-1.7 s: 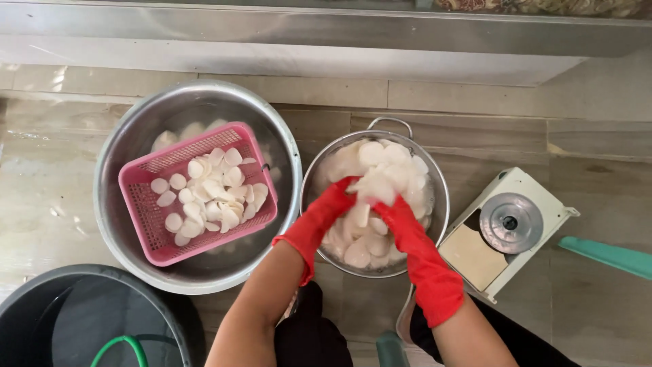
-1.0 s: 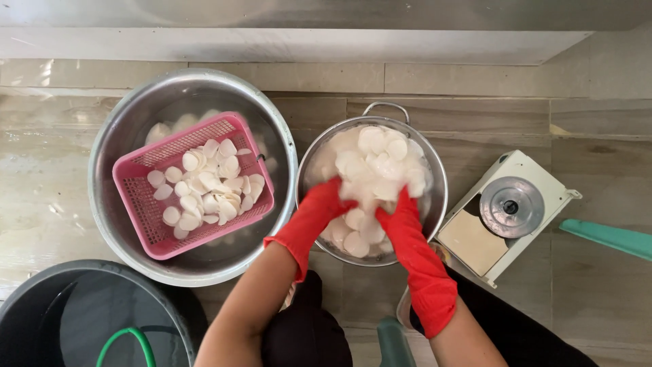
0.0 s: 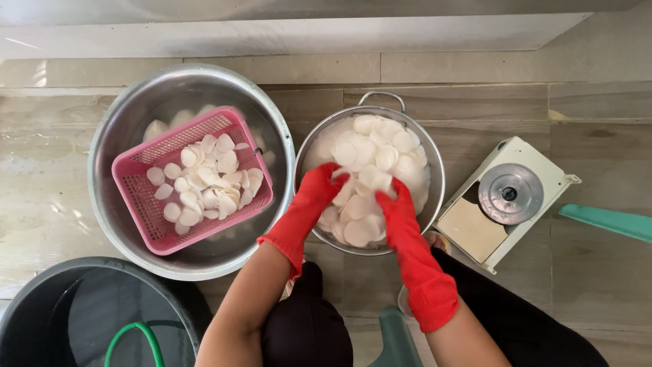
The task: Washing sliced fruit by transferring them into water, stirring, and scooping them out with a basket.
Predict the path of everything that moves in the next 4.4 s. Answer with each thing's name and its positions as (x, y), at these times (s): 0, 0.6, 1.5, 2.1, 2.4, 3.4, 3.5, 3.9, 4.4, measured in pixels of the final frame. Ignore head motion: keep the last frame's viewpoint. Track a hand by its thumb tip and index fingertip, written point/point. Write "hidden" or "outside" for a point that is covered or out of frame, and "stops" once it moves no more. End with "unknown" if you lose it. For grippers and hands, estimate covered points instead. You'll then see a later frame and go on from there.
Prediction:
left hand: (344, 177)/(344, 166) (345, 175)/(332, 154) (346, 195)/(339, 175) (351, 190)/(344, 180) (343, 182)/(341, 169) (346, 177)/(342, 164) (351, 186)/(339, 161) (342, 175)/(334, 163) (343, 178)/(335, 162)
right hand: (376, 192)/(394, 176) (357, 199)/(365, 184) (371, 181)/(389, 162) (359, 202)/(382, 185) (374, 186)/(391, 183) (378, 177)/(395, 169) (383, 186)/(400, 171) (386, 176)/(399, 172) (372, 185)/(380, 178)

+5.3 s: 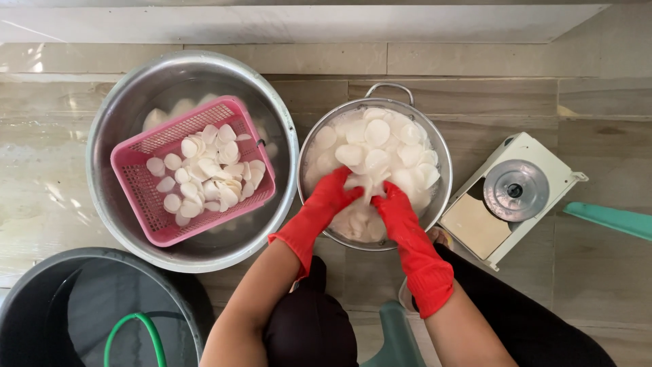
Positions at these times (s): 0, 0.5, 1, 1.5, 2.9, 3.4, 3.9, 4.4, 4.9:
left hand: (360, 185)/(350, 172) (359, 184)/(349, 170) (352, 175)/(347, 168) (349, 166)/(347, 157) (375, 173)/(357, 165) (346, 179)/(343, 140) (368, 171)/(354, 152) (359, 159)/(361, 128) (360, 160)/(352, 165)
right hand: (374, 188)/(378, 184) (370, 183)/(379, 184) (364, 178)/(382, 173) (379, 174)/(384, 181) (357, 196)/(384, 162) (389, 190)/(407, 158) (365, 163)/(377, 155) (384, 176)/(397, 150) (372, 193)/(382, 179)

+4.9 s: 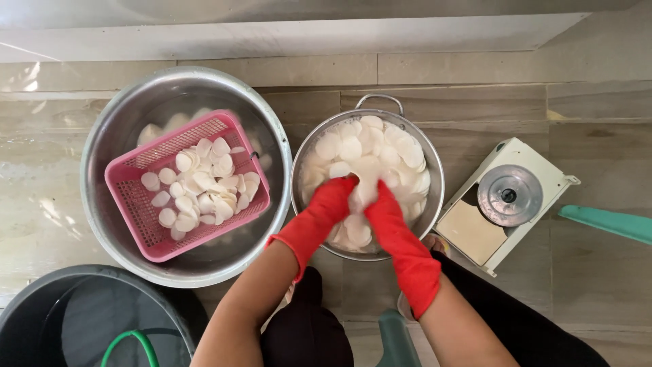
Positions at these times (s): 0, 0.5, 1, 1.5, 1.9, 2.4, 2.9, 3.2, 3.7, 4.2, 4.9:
handful of white fruit slices: hidden hidden hidden hidden (364, 187) (369, 172) (362, 169) (300, 159) (169, 185) hidden hidden
left hand: (354, 171)/(346, 175) (342, 168)/(333, 159) (341, 184)/(336, 166) (339, 168)/(346, 148) (354, 176)/(339, 163) (370, 168)/(352, 160) (364, 164)/(363, 155) (304, 161)/(305, 151) (166, 187)/(152, 188) (351, 194)/(358, 164) (349, 165)/(351, 147)
right hand: (367, 202)/(377, 188) (370, 183)/(386, 174) (362, 193)/(380, 181) (379, 183)/(388, 172) (385, 177)/(397, 181) (363, 201)/(374, 174) (374, 190)/(379, 180) (306, 162)/(309, 161) (237, 168)/(255, 140) (374, 199)/(377, 167) (378, 169)/(386, 153)

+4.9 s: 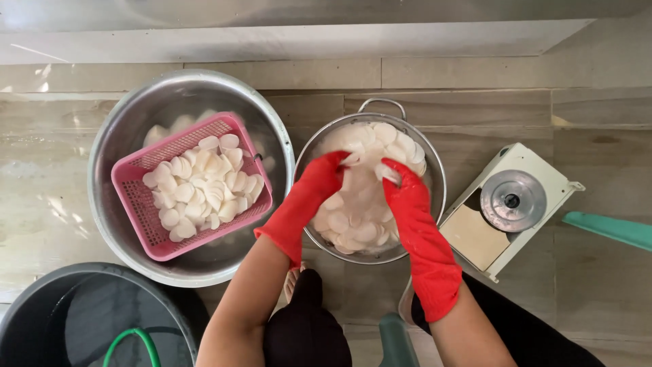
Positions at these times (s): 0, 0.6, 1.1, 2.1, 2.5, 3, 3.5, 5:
left hand: (350, 170)/(353, 152) (348, 206)/(361, 176) (365, 190)/(359, 174) (344, 179)/(343, 165) (352, 201)/(342, 178) (344, 181)/(339, 175) (364, 177)/(372, 150) (357, 175)/(342, 159)
right hand: (380, 175)/(387, 159) (388, 202)/(389, 175) (371, 180)/(387, 180) (386, 192)/(396, 186) (377, 198)/(393, 190) (381, 194)/(389, 192) (377, 183)/(388, 164) (361, 181)/(376, 178)

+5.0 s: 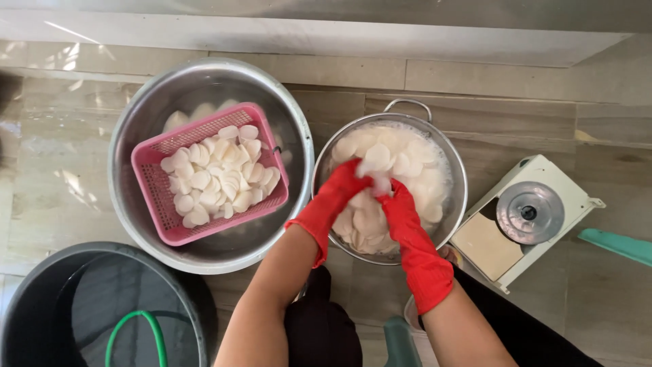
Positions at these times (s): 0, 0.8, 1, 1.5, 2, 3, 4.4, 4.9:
handful of white fruit slices: hidden hidden hidden hidden (384, 190) (379, 189) (216, 183) hidden
left hand: (374, 174)/(360, 157) (364, 176)/(357, 159) (380, 196)/(365, 182) (365, 182)/(355, 168) (364, 197)/(354, 182) (367, 192)/(374, 170) (264, 226)/(246, 209) (170, 270)/(163, 265)
right hand: (378, 180)/(392, 179) (401, 193)/(407, 183) (390, 200)/(408, 183) (397, 190)/(407, 175) (395, 196)/(426, 182) (394, 180)/(406, 168) (351, 197)/(364, 175) (358, 209)/(370, 186)

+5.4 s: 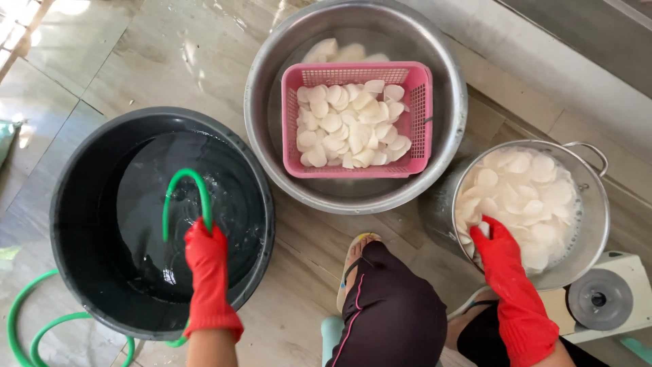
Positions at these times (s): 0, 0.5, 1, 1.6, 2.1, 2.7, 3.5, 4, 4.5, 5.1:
green garden hose: (207, 219) (150, 249) (235, 188) (209, 189) stops
left hand: (216, 227)/(203, 219) (154, 289)/(141, 268) (234, 209)/(233, 196) (319, 137)/(320, 119) (387, 137)/(379, 111) (355, 111)/(344, 110) (373, 120)/(367, 115) (378, 147)/(371, 120) (349, 131)/(343, 111) (351, 145)/(351, 120)

